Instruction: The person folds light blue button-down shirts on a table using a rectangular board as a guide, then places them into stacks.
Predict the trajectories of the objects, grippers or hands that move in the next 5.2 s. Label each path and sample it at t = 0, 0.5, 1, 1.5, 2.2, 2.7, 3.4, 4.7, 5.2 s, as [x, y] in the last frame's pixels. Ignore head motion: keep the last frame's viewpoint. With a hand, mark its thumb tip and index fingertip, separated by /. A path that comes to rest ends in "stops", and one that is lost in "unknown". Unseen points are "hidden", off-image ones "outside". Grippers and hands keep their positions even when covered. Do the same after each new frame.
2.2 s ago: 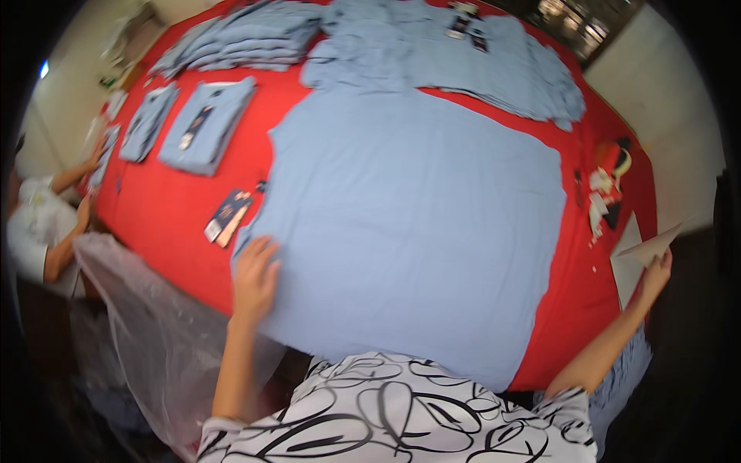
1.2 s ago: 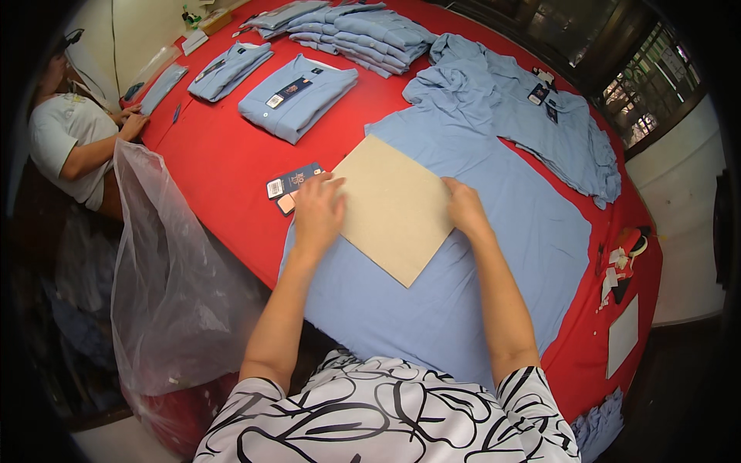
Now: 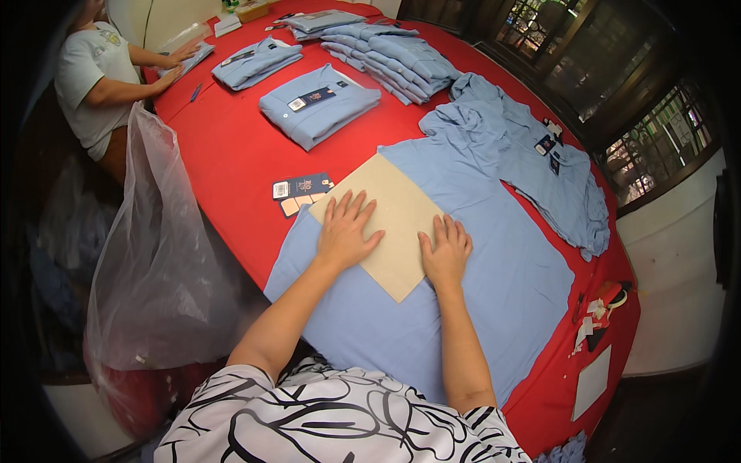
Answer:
beige rectangular cardboard sheet: [382, 226] [393, 220] [395, 218] [374, 263] stops
light blue button-down shirt: [446, 289] [452, 277] [475, 244] [431, 272] [459, 316] [462, 332] [428, 307] [443, 312] [447, 318]
left hand: [381, 232]/[374, 202] [378, 240]/[367, 203] [372, 241]/[363, 203] [364, 236]/[357, 195] [356, 230]/[356, 210] [357, 237]/[364, 196] [354, 232]/[364, 202] [360, 243]/[358, 215] [367, 240]/[363, 211]
right hand: [423, 236]/[440, 219] [441, 209]/[454, 195] [429, 170]/[428, 161] [366, 196]/[372, 175] [554, 358]/[558, 353] [523, 330]/[541, 323] [319, 241]/[333, 214] [493, 293]/[503, 284] [500, 295]/[506, 286]

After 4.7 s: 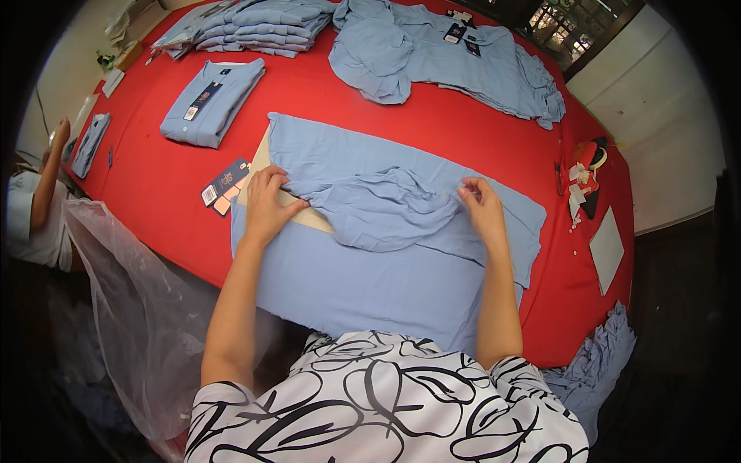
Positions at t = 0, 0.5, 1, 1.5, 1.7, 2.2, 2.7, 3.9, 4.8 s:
light blue button-down shirt: [388, 237] [391, 233] [389, 239] [387, 241] [383, 244] [385, 244] [405, 213] [420, 212] [380, 184]
left hand: [301, 206]/[285, 181] [306, 200]/[287, 175] [302, 198]/[284, 175] [300, 196]/[283, 173] [303, 197]/[284, 174] [271, 149]/[283, 164] [292, 170]/[286, 149] [289, 155]/[279, 149] [298, 166]/[295, 149]
right hand: [454, 194]/[462, 182] [463, 193]/[464, 182] [482, 431]/[448, 431] outside [502, 446]/[496, 438] [294, 259]/[291, 254] [445, 336]/[461, 326] [510, 249]/[535, 244] [380, 66]/[385, 53]

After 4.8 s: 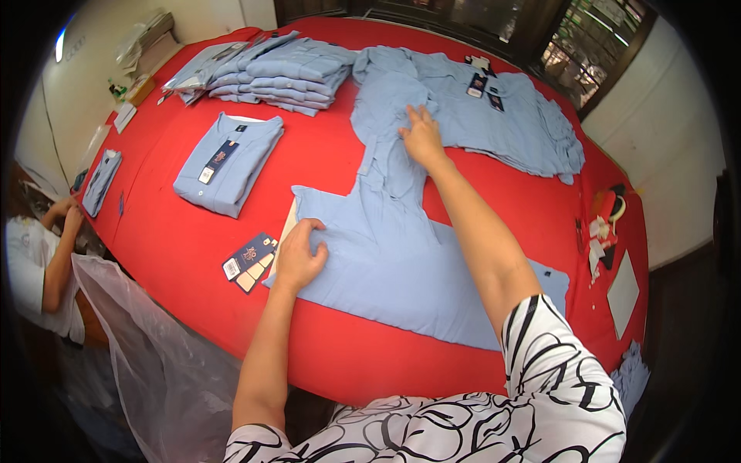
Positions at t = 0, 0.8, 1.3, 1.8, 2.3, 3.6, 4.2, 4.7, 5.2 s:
light blue button-down shirt: [405, 260] [419, 275] [428, 278] [436, 284] [406, 270] [407, 272] [400, 270] [397, 271] [346, 253]
left hand: [321, 245]/[317, 226] [325, 238]/[322, 218] [308, 231]/[306, 223] [451, 304]/[457, 271] [438, 284]/[442, 256] [430, 329]/[425, 326] [431, 332]/[455, 319] [458, 305]/[455, 266] [384, 276]/[379, 254]
right hand: [401, 129]/[406, 114] [471, 311]/[473, 298] [468, 282]/[473, 274] [538, 322]/[557, 323] [438, 311]/[457, 286] [493, 305]/[501, 292] [494, 304]/[501, 292] [493, 304]/[497, 285] [413, 254]/[407, 205]

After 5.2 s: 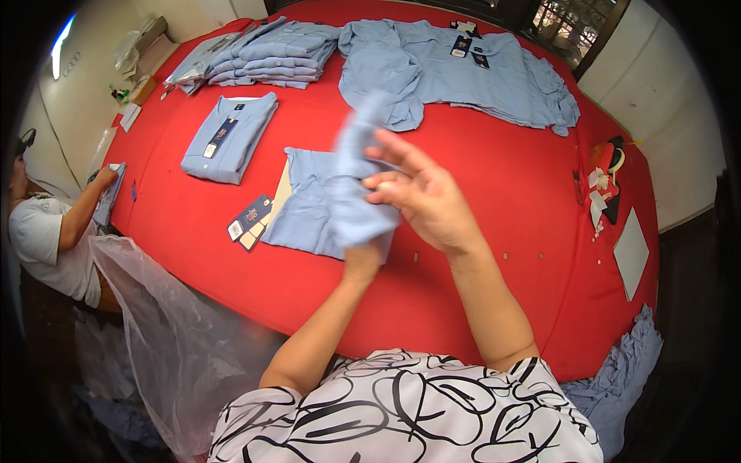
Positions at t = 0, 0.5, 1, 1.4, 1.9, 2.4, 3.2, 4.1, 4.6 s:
beige rectangular cardboard sheet: [281, 192] [281, 192] [281, 192] [281, 192] [281, 192] [281, 192] [281, 192] [405, 278] [403, 283]
light blue button-down shirt: [336, 197] [334, 207] [375, 225] [378, 231] [387, 222] [411, 205] [415, 211] [419, 219] [415, 223]
left hand: [378, 222]/[372, 202] [321, 225]/[339, 212] [413, 252]/[410, 239] [409, 165]/[393, 159] [409, 147]/[392, 140] [369, 144]/[360, 149] [384, 263]/[377, 256] [381, 257]/[374, 223] [370, 270]/[349, 262]
right hand: [392, 187]/[386, 145] [377, 225]/[389, 196] [437, 212]/[433, 207] [445, 226]/[445, 227] [437, 203]/[422, 203] [435, 228]/[436, 208] [458, 255]/[469, 264] [460, 229]/[458, 205] [458, 277]/[473, 267]

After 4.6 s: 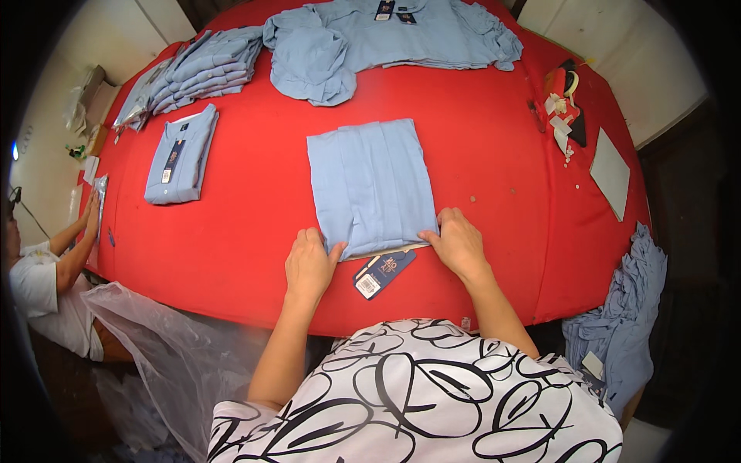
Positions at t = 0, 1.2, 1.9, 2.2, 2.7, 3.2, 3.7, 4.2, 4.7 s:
beige rectangular cardboard sheet: [382, 252] [387, 147] [414, 149] [401, 149] [393, 147] [306, 179] [166, 110] [179, 120] [166, 116]
light blue button-down shirt: [372, 189] [401, 214] [402, 218] [401, 216] [398, 214] [316, 243] [170, 162] [175, 162] [171, 158]
left hand: [340, 245]/[318, 243] [343, 150]/[347, 133] [406, 163]/[396, 144] [376, 148]/[359, 129] [351, 167]/[346, 141] [281, 214]/[275, 181] [148, 139]/[148, 117] [166, 139]/[166, 130] [147, 127]/[146, 122]
right hand: [430, 232]/[443, 218] [420, 137]/[423, 126] [442, 148]/[444, 141] [448, 157]/[456, 144] [447, 173]/[441, 148] [375, 197]/[359, 164] [199, 135]/[200, 104] [195, 148]/[199, 117] [323, 63]/[328, 54]

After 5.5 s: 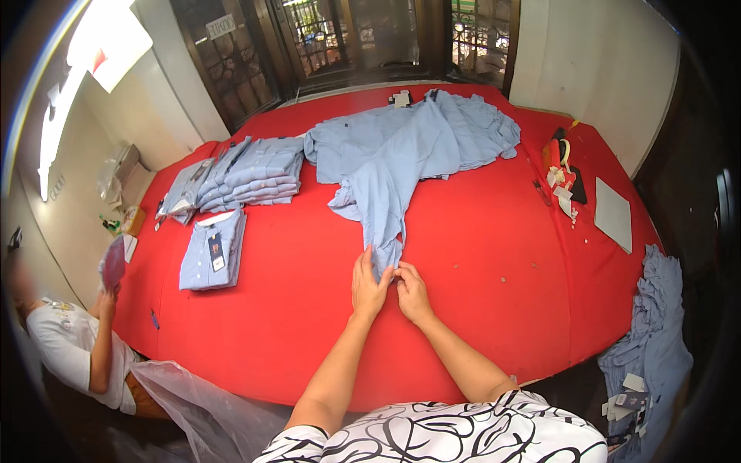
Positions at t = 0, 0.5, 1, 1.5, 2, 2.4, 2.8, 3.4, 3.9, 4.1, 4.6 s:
light blue button-down shirt: [399, 162] [406, 156] [387, 149] [420, 152] [448, 170] [463, 252] [443, 212] [470, 283] [422, 335] [419, 316] [396, 325]
left hand: [392, 267]/[369, 249] [388, 237]/[379, 219] [404, 190]/[400, 166] [378, 148]/[361, 142] [397, 281]/[390, 280] [386, 377]/[396, 369] [321, 154]/[286, 128] [406, 331]/[405, 318] [265, 310]/[287, 314] [271, 318]/[281, 320] [260, 313]/[269, 316]
right hand: [398, 282]/[393, 270] [433, 264]/[430, 260] [424, 271]/[421, 265] [428, 271]/[425, 266] [452, 240]/[454, 225] [492, 224]/[483, 222] [504, 239]/[505, 248] [548, 267]/[542, 251] [550, 225]/[548, 217] [518, 248]/[519, 230] [501, 282]/[502, 273]

